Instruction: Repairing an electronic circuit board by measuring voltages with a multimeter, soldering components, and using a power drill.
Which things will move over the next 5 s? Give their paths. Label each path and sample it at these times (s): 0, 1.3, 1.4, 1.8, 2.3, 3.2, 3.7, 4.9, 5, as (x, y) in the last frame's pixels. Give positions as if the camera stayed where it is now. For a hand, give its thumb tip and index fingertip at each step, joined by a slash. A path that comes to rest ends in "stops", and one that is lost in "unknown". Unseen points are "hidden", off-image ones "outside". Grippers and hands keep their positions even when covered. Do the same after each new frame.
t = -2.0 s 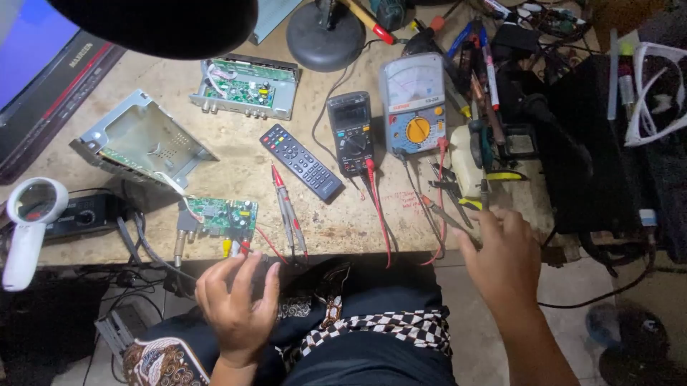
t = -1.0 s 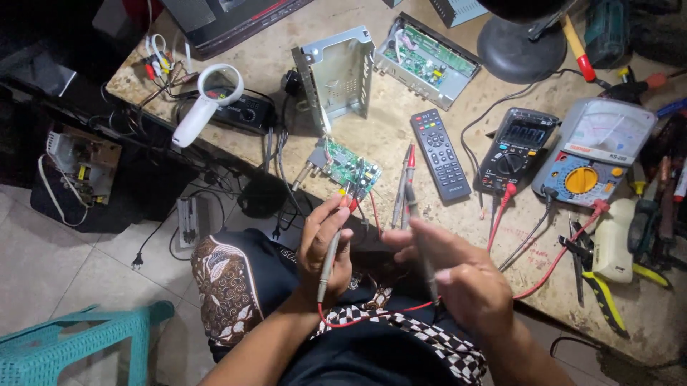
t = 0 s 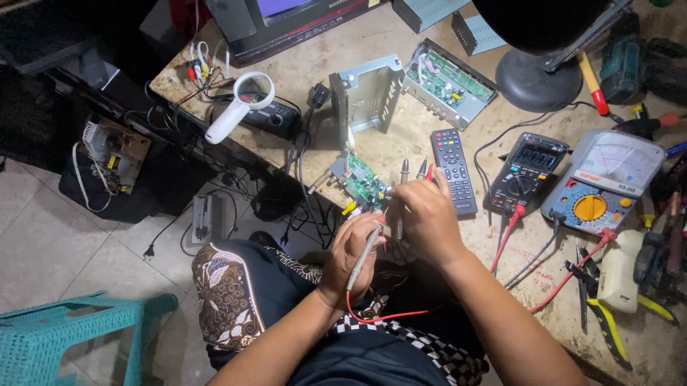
grey test probe with red lead: (364, 255) (335, 238) (334, 238) (332, 229) (323, 224) (317, 219) (314, 220) (287, 204) (291, 200)
grey test probe with black lead: (401, 202) (392, 190) (393, 190) (387, 176) (381, 168) (404, 180) (398, 178) (389, 184) (388, 185)
green circuit board with RCA plugs: (360, 182) (351, 183) (350, 182) (346, 179) (340, 166) (335, 157) stops
left hand: (386, 238)/(380, 225) (352, 224)/(347, 210) (350, 225)/(344, 213) (345, 215)/(332, 196) (336, 202)/(329, 189) (329, 196)/(324, 186) (329, 193)/(323, 185) (319, 181)/(316, 176) (317, 179)/(314, 176)
right hand: (397, 206)/(391, 197) (387, 202)/(381, 193) (388, 205)/(381, 198) (370, 181)/(367, 182) (362, 162)/(358, 159) (357, 173)/(361, 164) (353, 169)/(358, 162) (350, 180)/(353, 169) (348, 180)/(351, 169)

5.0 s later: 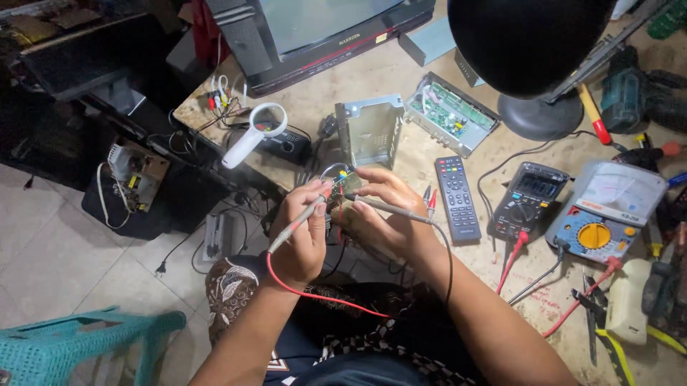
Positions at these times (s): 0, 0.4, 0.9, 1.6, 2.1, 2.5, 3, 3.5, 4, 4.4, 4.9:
right hand: (353, 204)/(356, 194) (352, 203)/(357, 192) (354, 200)/(355, 190) (355, 198)/(358, 188) (360, 201)/(360, 190) (356, 199)/(358, 189) (359, 199)/(361, 190) (358, 196)/(362, 186) (359, 195)/(363, 184) (367, 198)/(365, 188) (359, 196)/(363, 187)

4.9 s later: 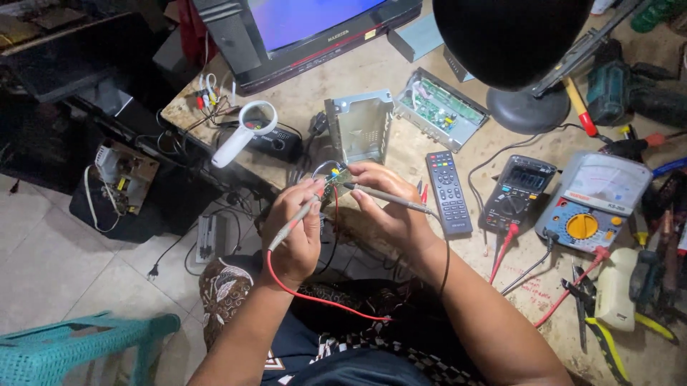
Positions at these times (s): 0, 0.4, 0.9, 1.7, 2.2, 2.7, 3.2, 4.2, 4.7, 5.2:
grey test probe with red lead: (295, 219) (294, 219) (295, 213) (295, 214) (294, 216) (292, 216) (295, 218) (297, 222) (306, 260) (316, 152)
grey test probe with black lead: (389, 197) (392, 199) (391, 202) (387, 201) (389, 201) (393, 200) (391, 199) (396, 201) (383, 227) (399, 244)
green circuit board with RCA plugs: (336, 179) (335, 178) (333, 178) (338, 180) (339, 180) (337, 180) (339, 181) (344, 184) (349, 197) (357, 208)
left hand: (320, 201)/(315, 195) (319, 201)/(314, 196) (320, 198)/(314, 192) (322, 198)/(317, 189) (322, 198)/(316, 190) (318, 201)/(314, 196) (321, 202)/(316, 196) (320, 207)/(320, 200) (328, 243)/(329, 226) (351, 146)/(345, 145)
right hand: (351, 192)/(354, 183) (350, 192)/(353, 182) (346, 197)/(349, 186) (347, 195)/(349, 184) (350, 195)/(352, 185) (354, 194)/(356, 186) (353, 193)/(357, 184) (362, 197)/(361, 187) (346, 212)/(356, 187) (362, 233)/(372, 210)

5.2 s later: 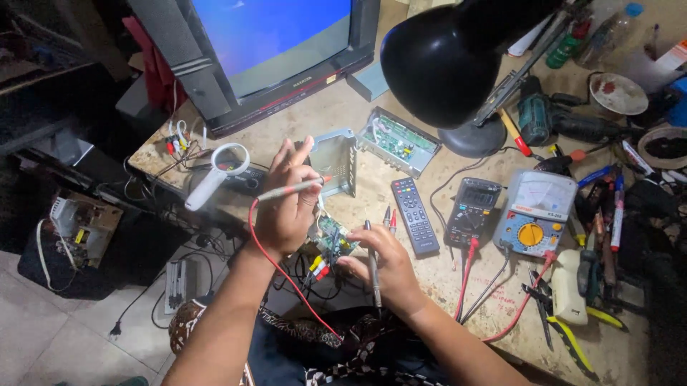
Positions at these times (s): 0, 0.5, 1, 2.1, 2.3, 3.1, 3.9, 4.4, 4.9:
grey test probe with red lead: (290, 190) (291, 187) (293, 188) (297, 200) (300, 206) (305, 207) (412, 278) (445, 287) (448, 293)
grey test probe with black lead: (374, 268) (352, 271) (386, 251) (400, 197) (403, 197) (405, 198) (462, 198) (489, 235) (526, 325)
open set-top box with green board inside: (398, 140) (398, 140) (398, 140) (378, 163) (380, 163) (381, 162) stops
black remote control: (414, 217) (414, 217) (411, 221) hidden hidden hidden (427, 241) (456, 241) (452, 247)
left hand: (321, 182)/(316, 181) (320, 178)/(315, 177) (320, 178)/(315, 176) (321, 192)/(316, 187) (329, 195)/(324, 189) (334, 196)/(325, 191) (413, 260)/(412, 247) (433, 260)/(451, 250) (365, 191)/(370, 197)
right hand: (338, 262)/(346, 239) (341, 253)/(340, 247) (388, 229)/(387, 223) (408, 184)/(408, 182) (409, 184)/(410, 180) (407, 186)/(410, 184) (452, 201)/(467, 177) (468, 218)/(482, 204) (549, 325)/(523, 291)

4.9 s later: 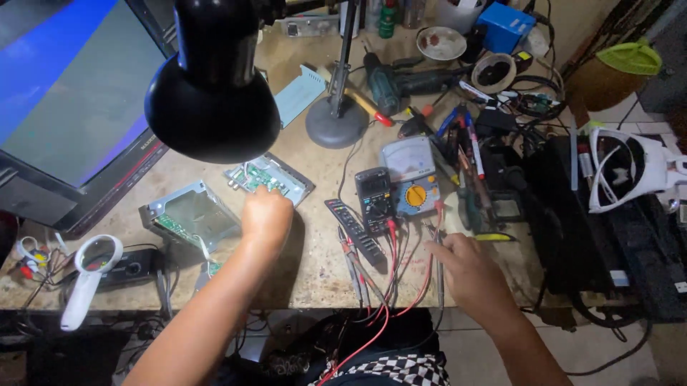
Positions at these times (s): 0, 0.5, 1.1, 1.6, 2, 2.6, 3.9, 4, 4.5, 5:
open set-top box with green board inside: (268, 180) (289, 171) (307, 168) (298, 166) (289, 168) (284, 175) (279, 174) stops
green cordless drill: (395, 85) (395, 85) (396, 79) (486, 65) (417, 237) (389, 230) (398, 230) (396, 230) (394, 231) (410, 240)
left hand: (269, 215)/(276, 218) (309, 178)/(315, 173) (293, 183)/(289, 178) (289, 172)/(298, 176) (296, 186)/(298, 177) (299, 192)/(302, 185) (294, 195)/(298, 187) (293, 194)/(297, 187) (296, 191)/(298, 187) (285, 192)/(295, 188)
right hand: (456, 264)/(429, 245) (420, 88)/(414, 65) (408, 97)/(400, 67) (471, 79)/(462, 106) (412, 271)/(390, 266) (369, 257)/(372, 249) (393, 266)/(373, 250) (379, 261)/(377, 246) (384, 268)/(370, 252) (408, 273)/(387, 262)

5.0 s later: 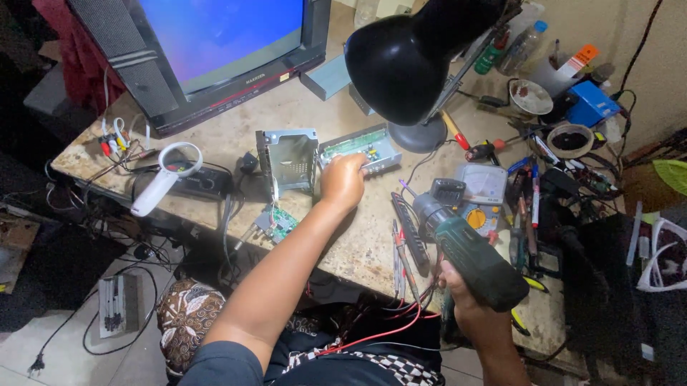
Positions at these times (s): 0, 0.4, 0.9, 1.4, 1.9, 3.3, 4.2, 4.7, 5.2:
open set-top box with green board inside: (361, 151) (362, 161) (364, 166) stops
green cordless drill: (470, 252) (459, 237) (444, 231) (440, 230) (434, 230) (447, 236) (443, 235) stops
left hand: (357, 170)/(366, 169) (368, 172)/(368, 176) (372, 169)/(369, 169) (367, 173)/(368, 179) (358, 182)/(364, 189) (371, 173)/(371, 172) stops
right hand: (453, 280)/(442, 264) (437, 248)/(433, 262) (425, 244)/(426, 241) (421, 245)/(426, 233) (417, 254)/(430, 256) (425, 249)/(422, 264) (424, 249)/(421, 263) (421, 254)/(423, 247) (423, 255)/(422, 259)

